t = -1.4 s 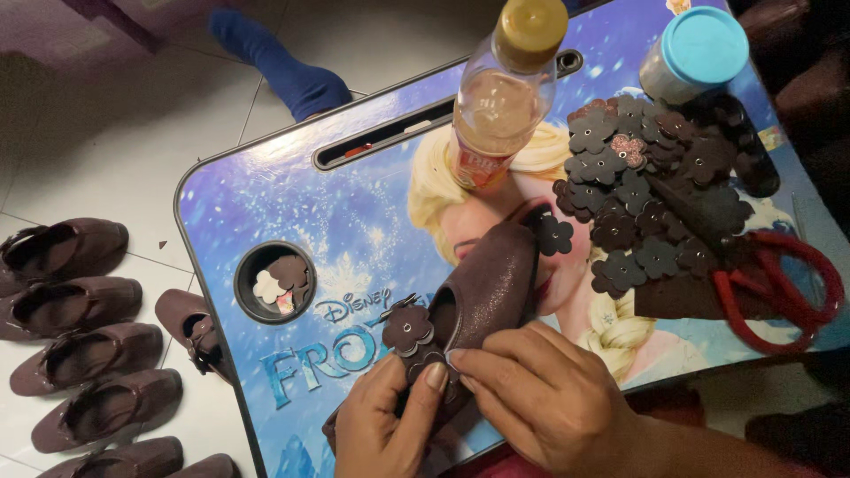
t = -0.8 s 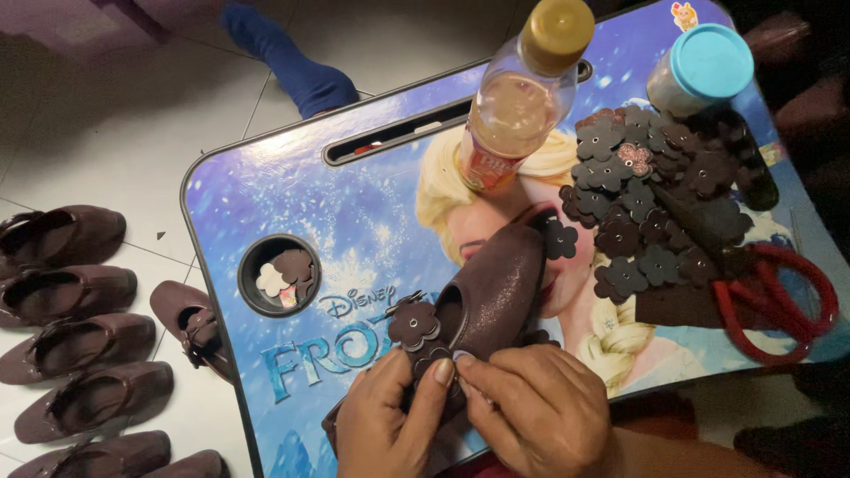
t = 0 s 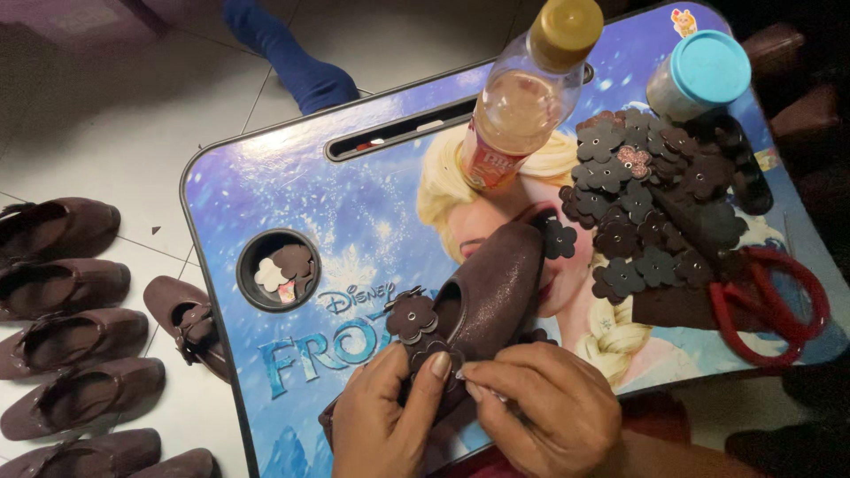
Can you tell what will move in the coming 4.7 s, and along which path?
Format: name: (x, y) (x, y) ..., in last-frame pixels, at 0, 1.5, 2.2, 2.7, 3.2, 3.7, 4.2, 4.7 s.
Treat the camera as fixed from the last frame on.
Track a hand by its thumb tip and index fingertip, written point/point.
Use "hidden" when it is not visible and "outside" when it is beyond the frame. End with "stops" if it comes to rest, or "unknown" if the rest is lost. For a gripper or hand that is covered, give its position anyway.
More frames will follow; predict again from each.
dark brown flat shoe with flower strap: (452, 327) (447, 297) (444, 295) (448, 295) (448, 291) (449, 291) (452, 291) (456, 293)
small white cloth: (465, 373) (489, 302) (468, 332) (480, 309) (470, 330) (474, 319) (469, 321) (515, 290)
left hand: (440, 359)/(429, 374) (450, 313)/(463, 297) (445, 314)/(469, 314) (429, 312)/(448, 287) (437, 307)/(456, 294) (430, 310)/(459, 308) (436, 311)/(465, 315) (436, 310)/(470, 310)
right hand: (474, 385)/(479, 375) (501, 310)/(495, 286) (487, 355)/(478, 329) (490, 330)/(486, 304) (480, 357)/(467, 332) (481, 336)/(482, 315) (476, 339)/(475, 320) (510, 296)/(513, 281)

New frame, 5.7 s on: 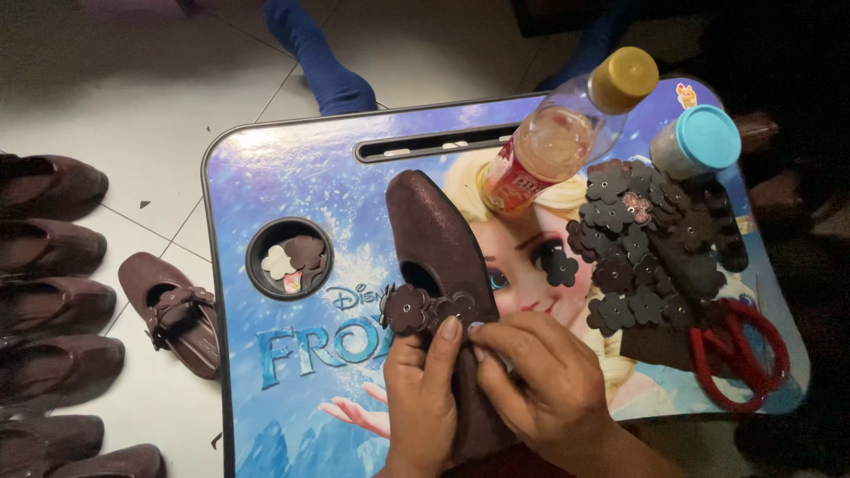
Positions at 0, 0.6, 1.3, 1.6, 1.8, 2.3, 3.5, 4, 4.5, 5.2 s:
small white cloth: (475, 328) (477, 345) (478, 345) (477, 337) (505, 343) (573, 357) hidden hidden hidden (539, 309)
left hand: (450, 328)/(460, 311) (435, 322)/(452, 303) (447, 323)/(461, 326) (447, 321)/(462, 323) (446, 319)/(462, 314) (500, 363)/(478, 341) (467, 341)/(453, 317) (475, 340)/(457, 319) (483, 346)/(447, 258) (480, 346)/(447, 255)
right hand: (485, 359)/(486, 331) (491, 365)/(488, 340) (485, 361)/(486, 342) (481, 354)/(483, 339) (490, 360)/(497, 337) (587, 360)/(576, 344) (490, 326)/(472, 301) (506, 329)/(483, 298) (492, 339)/(471, 310) (544, 311)/(537, 294)

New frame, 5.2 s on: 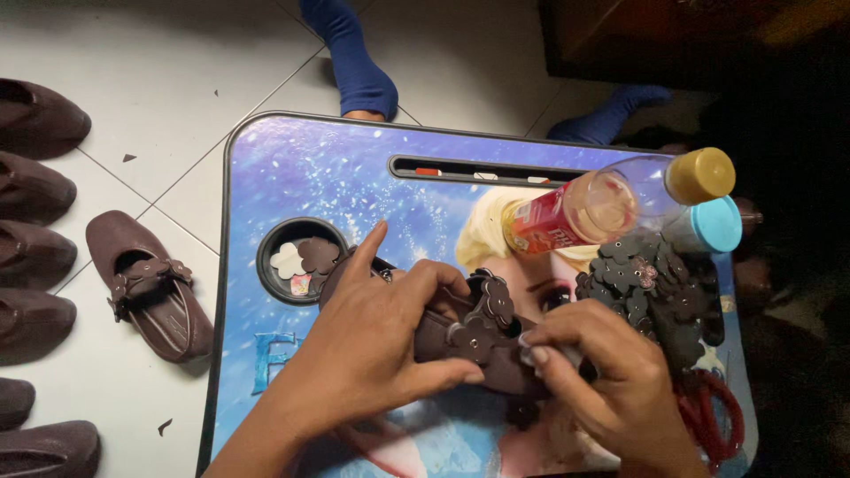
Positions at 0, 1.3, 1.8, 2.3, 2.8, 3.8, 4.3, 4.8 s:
dark brown flat shoe with flower strap: (445, 335) (418, 360) (395, 351) (381, 358) (368, 359) (369, 359) (366, 357) (358, 426)
small white cloth: (534, 351) (455, 418) (457, 405) (450, 389) (445, 392) (449, 407) (459, 390) (494, 433)
left hand: (477, 381)/(461, 286) (403, 380)/(385, 358) (412, 372)/(377, 360) (378, 381)/(354, 369) (371, 395)/(346, 386) (373, 392)/(347, 388) (354, 381)/(334, 367) (357, 451)/(357, 401)
right hand: (538, 354)/(535, 336) (457, 422)/(454, 410) (457, 404)/(457, 384) (439, 382)/(441, 365) (420, 381)/(428, 366) (412, 396)/(433, 379) (457, 384)/(474, 357) (488, 449)/(490, 416)

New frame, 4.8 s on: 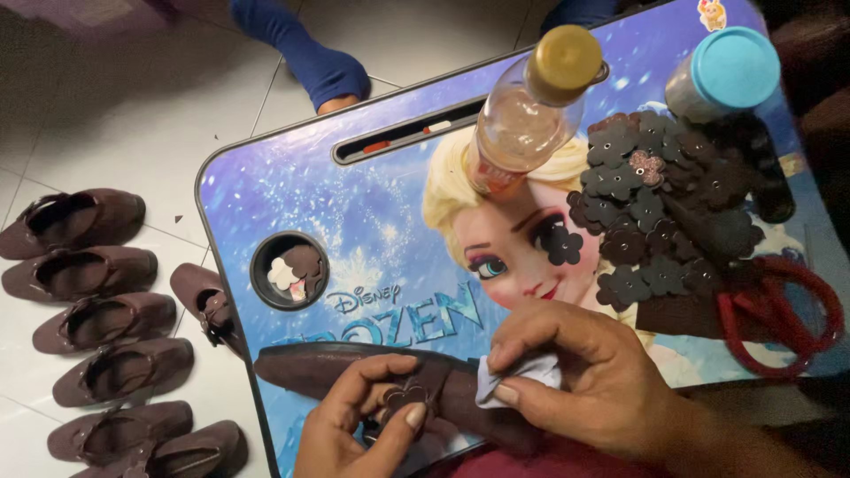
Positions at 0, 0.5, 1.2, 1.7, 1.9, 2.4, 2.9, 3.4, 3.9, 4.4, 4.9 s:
dark brown flat shoe with flower strap: (412, 389) (403, 388) (406, 388) (408, 389) (408, 389) (407, 383) (409, 380) (410, 377) (410, 378) (421, 364) (417, 327)
small white cloth: (515, 378) (471, 383) (468, 370) (464, 369) (464, 365) (470, 363) (474, 369) (475, 365) (490, 344) (548, 298) (464, 329)
left hand: (414, 411)/(406, 367) (420, 409)/(412, 375) (419, 411)/(414, 367) (424, 412)/(417, 372) (424, 408)/(418, 369) (428, 402)/(421, 364) (431, 395)/(422, 362) (433, 392)/(425, 359) (430, 393)/(423, 358) (392, 348)/(409, 292) (416, 308)/(415, 247)
right hand: (513, 394)/(507, 364) (455, 399)/(438, 374) (448, 383)/(439, 357) (442, 381)/(435, 358) (445, 388)/(435, 362) (449, 382)/(443, 356) (452, 393)/(448, 370) (452, 374)/(446, 353) (469, 350)/(470, 323) (549, 269)/(536, 264) (479, 329)/(467, 314)

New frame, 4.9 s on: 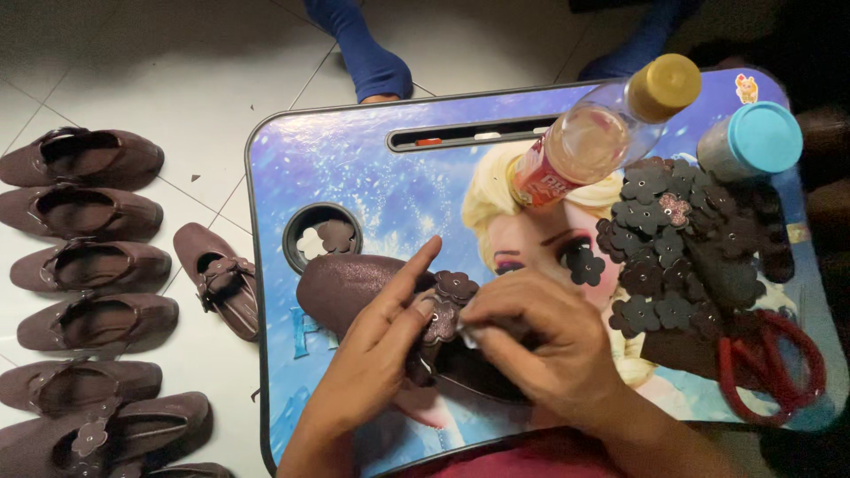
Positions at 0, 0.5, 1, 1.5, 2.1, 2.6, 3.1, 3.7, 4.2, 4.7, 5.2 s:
dark brown flat shoe with flower strap: (425, 325) (432, 324) (400, 331) (400, 328) (411, 317) (465, 327) (461, 351) (447, 359) (411, 355) (415, 350) (420, 347)
small white cloth: (475, 332) (548, 331) (575, 355) (556, 345) hidden hidden hidden hidden (588, 387) (546, 406) (501, 380)
left hand: (429, 306)/(434, 248) (428, 298)/(430, 236) (407, 301)/(369, 237) (355, 310)/(263, 265) (279, 312)/(279, 285) (331, 331)/(304, 270) (317, 329)/(331, 324) (310, 340)/(321, 311) (299, 324)/(293, 280) (296, 311)/(301, 274) (308, 301)/(309, 269)
right hand: (488, 335)/(481, 317) (547, 315)/(535, 298) (570, 347)/(559, 336) (563, 325)/(558, 309) (525, 369)/(531, 280) (624, 334)/(576, 326) (624, 322)/(582, 350) (601, 356)/(553, 363) (600, 384)/(570, 348) (536, 438)/(560, 383) (534, 407)/(512, 386)

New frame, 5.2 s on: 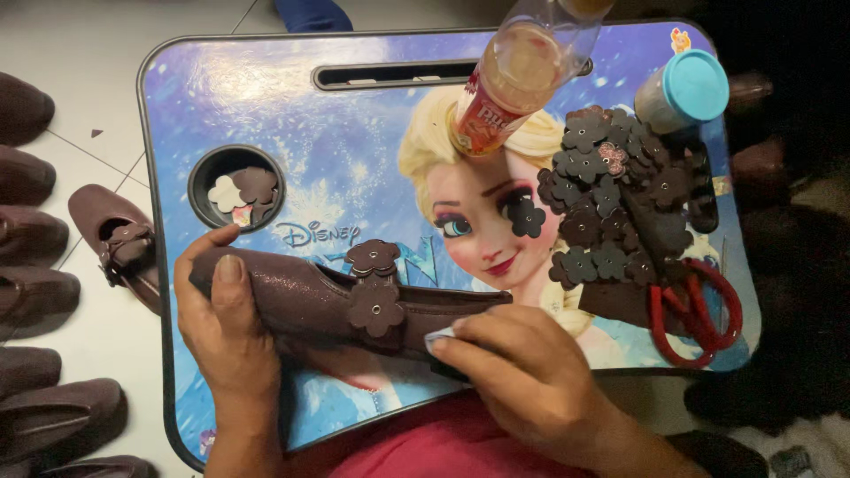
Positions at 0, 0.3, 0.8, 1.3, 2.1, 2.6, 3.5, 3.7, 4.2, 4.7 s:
dark brown flat shoe with flower strap: (359, 312) (363, 311) (364, 309) (365, 305) (358, 307) (350, 310) (331, 317) (330, 321) (333, 325) (357, 336)
small white cloth: (442, 340) (505, 361) (501, 361) (487, 338) (498, 338) (516, 317) (505, 329) (512, 339) (510, 346) (506, 348)
left hand: (226, 261)/(231, 230) (228, 259)/(232, 232) (232, 254)/(236, 230) (234, 254)/(237, 228) (227, 261)/(230, 233) (221, 265)/(224, 234) (190, 275)/(210, 240) (188, 278)/(198, 239) (191, 271)/(197, 230) (204, 204)/(285, 186)
right hand: (476, 365)/(452, 344) (518, 393)/(502, 364) (514, 403)/(498, 372) (495, 367)/(478, 354) (511, 346)/(503, 332) (525, 328)/(520, 299) (522, 334)/(515, 307) (524, 342)/(521, 321) (524, 348)/(517, 326) (518, 346)/(515, 325)

